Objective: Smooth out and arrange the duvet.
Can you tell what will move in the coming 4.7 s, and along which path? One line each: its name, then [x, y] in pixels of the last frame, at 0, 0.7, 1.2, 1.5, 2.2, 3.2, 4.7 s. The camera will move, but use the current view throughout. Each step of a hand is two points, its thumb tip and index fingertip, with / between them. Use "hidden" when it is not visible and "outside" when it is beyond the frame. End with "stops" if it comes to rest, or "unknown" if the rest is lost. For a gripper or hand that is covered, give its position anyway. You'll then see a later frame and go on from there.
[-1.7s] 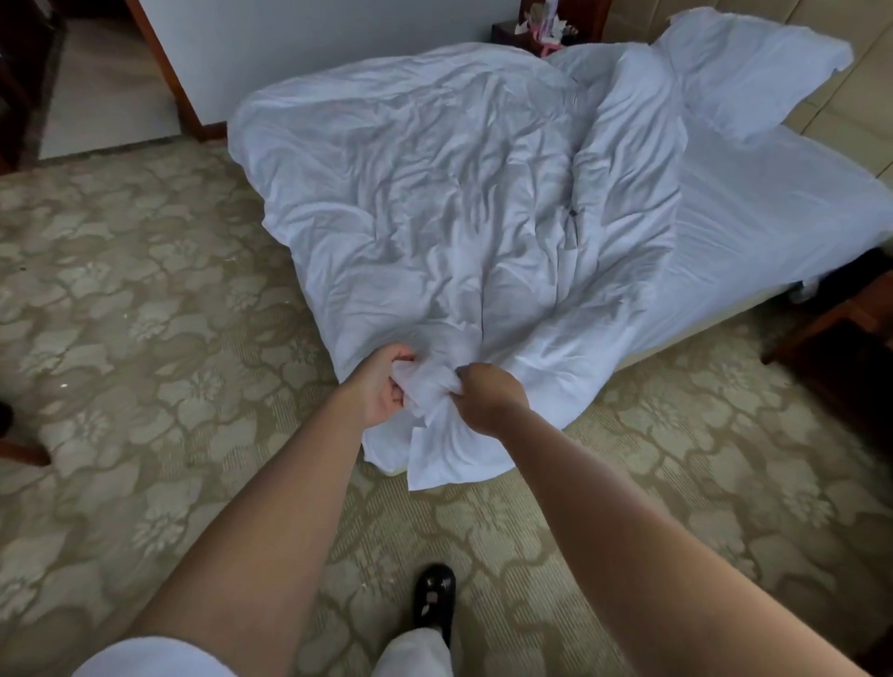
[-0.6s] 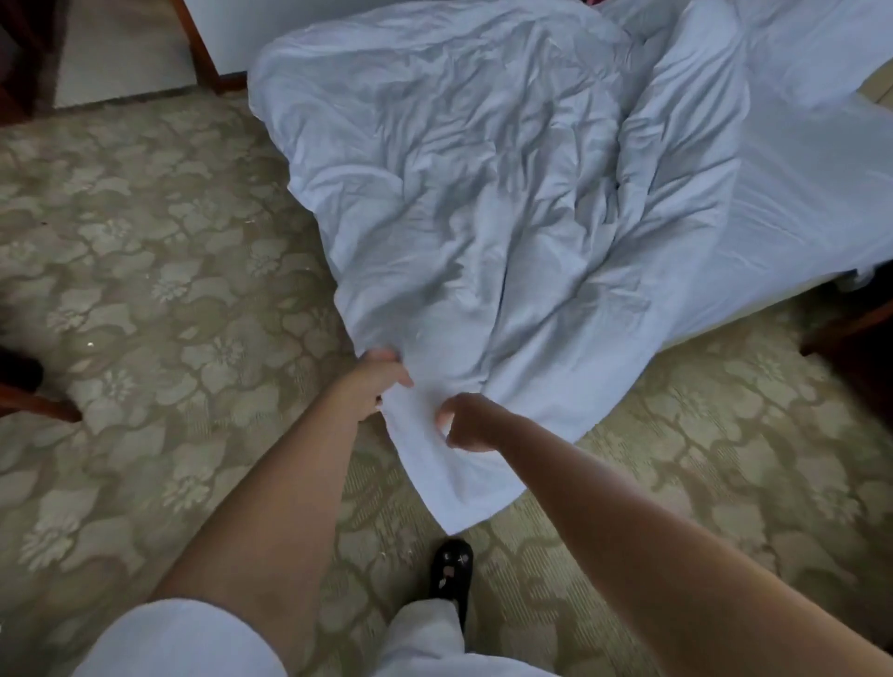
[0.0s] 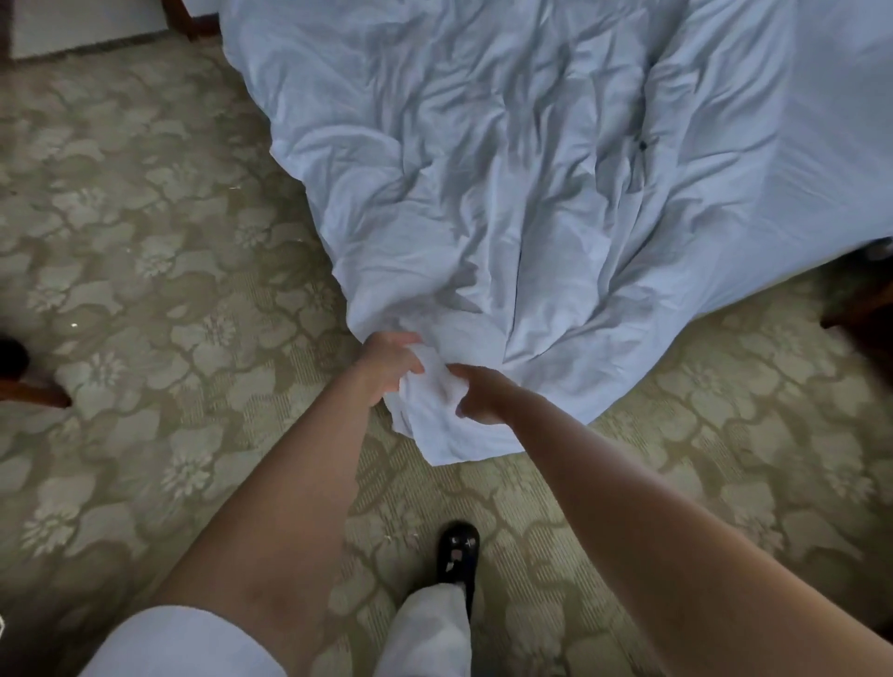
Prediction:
white duvet: [495, 119] [498, 137] [494, 129] [494, 129] [494, 129] [494, 129] [578, 81]
left hand: [419, 372]/[426, 339] [411, 386]/[409, 344] [498, 362]/[488, 315] [541, 346]/[529, 299] [666, 261]/[662, 225] [761, 87]/[741, 66] outside
right hand: [463, 405]/[450, 359] [498, 376]/[475, 342] [561, 351]/[547, 318] [605, 330]/[591, 304] [742, 247]/[722, 227] [807, 71]/[785, 62] outside

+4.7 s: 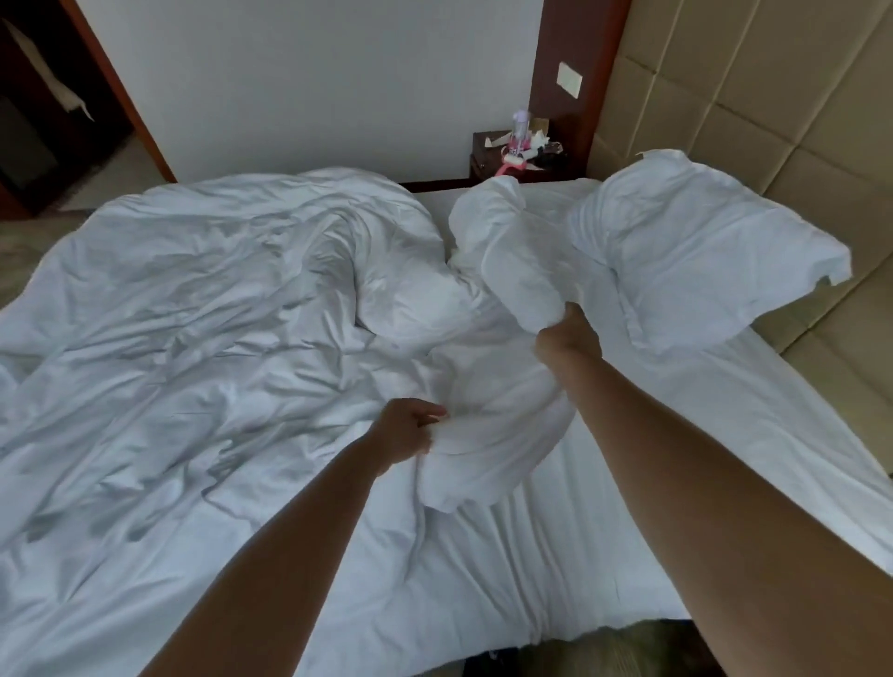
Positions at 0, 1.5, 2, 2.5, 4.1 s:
white duvet: [265, 349] [312, 385] [304, 382] [315, 382] [344, 360]
left hand: [417, 443]/[442, 421] [649, 567]/[671, 549] [552, 465]/[536, 482] [563, 585]/[586, 606] [865, 242]/[751, 169]
right hand: [545, 334]/[558, 311] [651, 434]/[671, 392] [693, 566]/[663, 540] [673, 527]/[675, 542] [875, 86]/[832, 82]

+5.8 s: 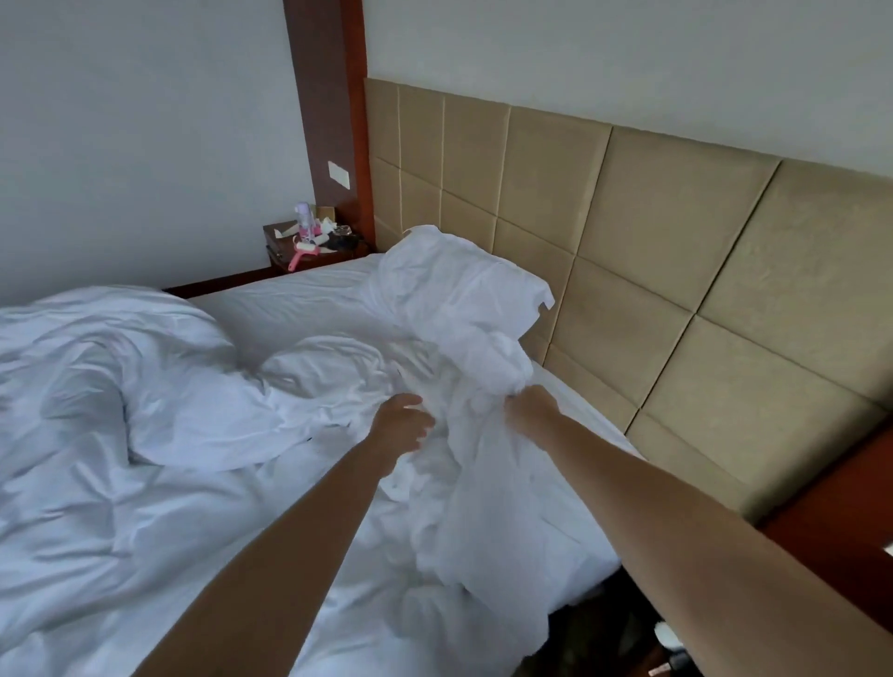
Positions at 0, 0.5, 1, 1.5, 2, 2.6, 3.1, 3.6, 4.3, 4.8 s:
white duvet: [139, 482] [175, 485] [291, 449] [404, 437] [439, 404] [431, 418] [350, 456] [229, 510] [143, 566] [115, 614]
left hand: [430, 423]/[423, 403] [478, 446]/[473, 408] [552, 413]/[569, 407] [584, 497]/[587, 485] [616, 410]/[623, 407] [597, 497]/[581, 485] [487, 567]/[478, 529] outside/[335, 623] outside outside

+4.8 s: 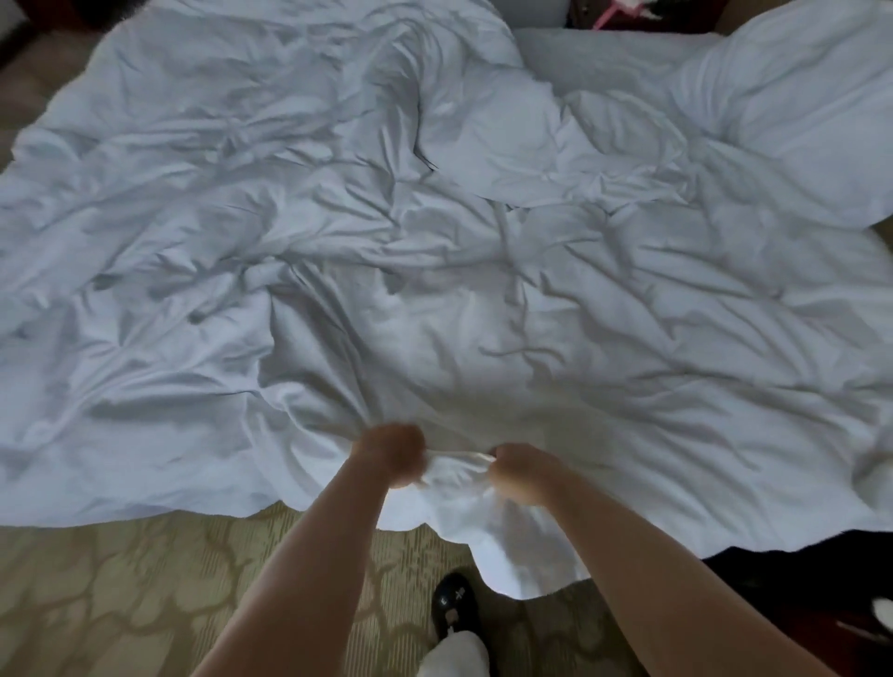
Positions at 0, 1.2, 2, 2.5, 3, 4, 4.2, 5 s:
white duvet: [412, 230] [423, 221] [431, 234] [438, 226] [386, 241] [346, 256] [311, 255] [257, 229]
left hand: [410, 450]/[410, 451] [442, 425]/[460, 403] [445, 512]/[457, 422] [445, 461]/[454, 413] [354, 447]/[335, 439] [242, 486]/[260, 454] [186, 514]/[212, 467] [193, 457]/[223, 398]
right hand: [498, 474]/[483, 466] [543, 447]/[539, 409] [520, 464]/[516, 415] [497, 450]/[508, 429] [441, 445]/[437, 435] [377, 485]/[381, 462] [323, 502]/[331, 475] [253, 431]/[267, 421]

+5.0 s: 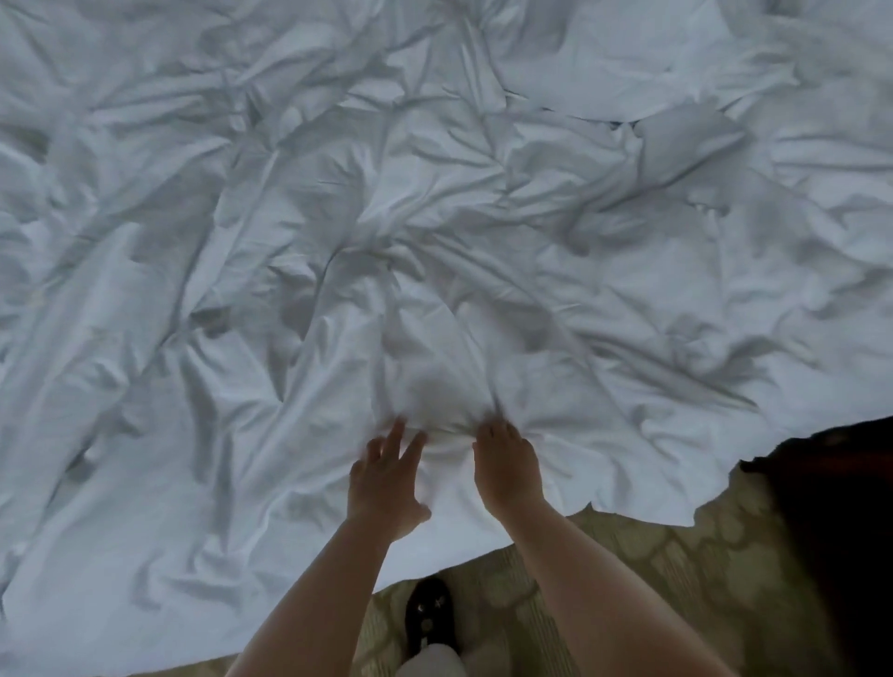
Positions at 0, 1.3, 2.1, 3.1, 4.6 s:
white duvet: [433, 195] [364, 245] [247, 207] [163, 243] [200, 177]
left hand: [426, 503]/[423, 423] [216, 643]/[256, 559] [115, 534]/[140, 515] outside [83, 538]/[150, 457]
right hand: [484, 449]/[485, 433] [389, 613]/[393, 575] [255, 494]/[265, 464] [75, 551]/[116, 482] [226, 502]/[229, 450]

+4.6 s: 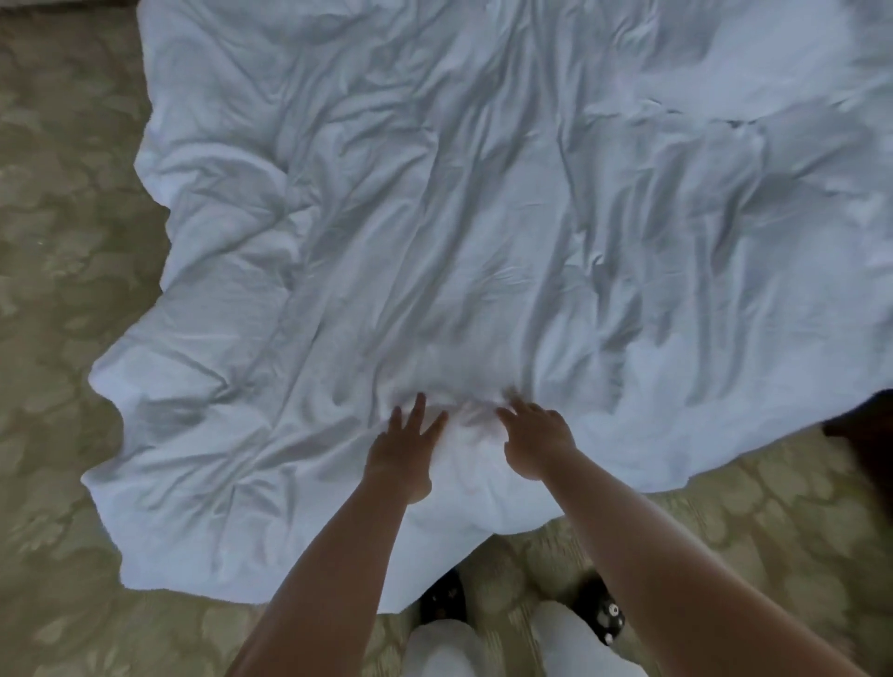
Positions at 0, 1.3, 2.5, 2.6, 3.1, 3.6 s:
white duvet: [523, 174] [680, 132] [810, 115] [836, 112] outside outside
left hand: [410, 464]/[446, 401] [765, 320]/[771, 279] outside outside outside outside
right hand: [513, 435]/[495, 398] [826, 328]/[801, 299] outside outside outside outside

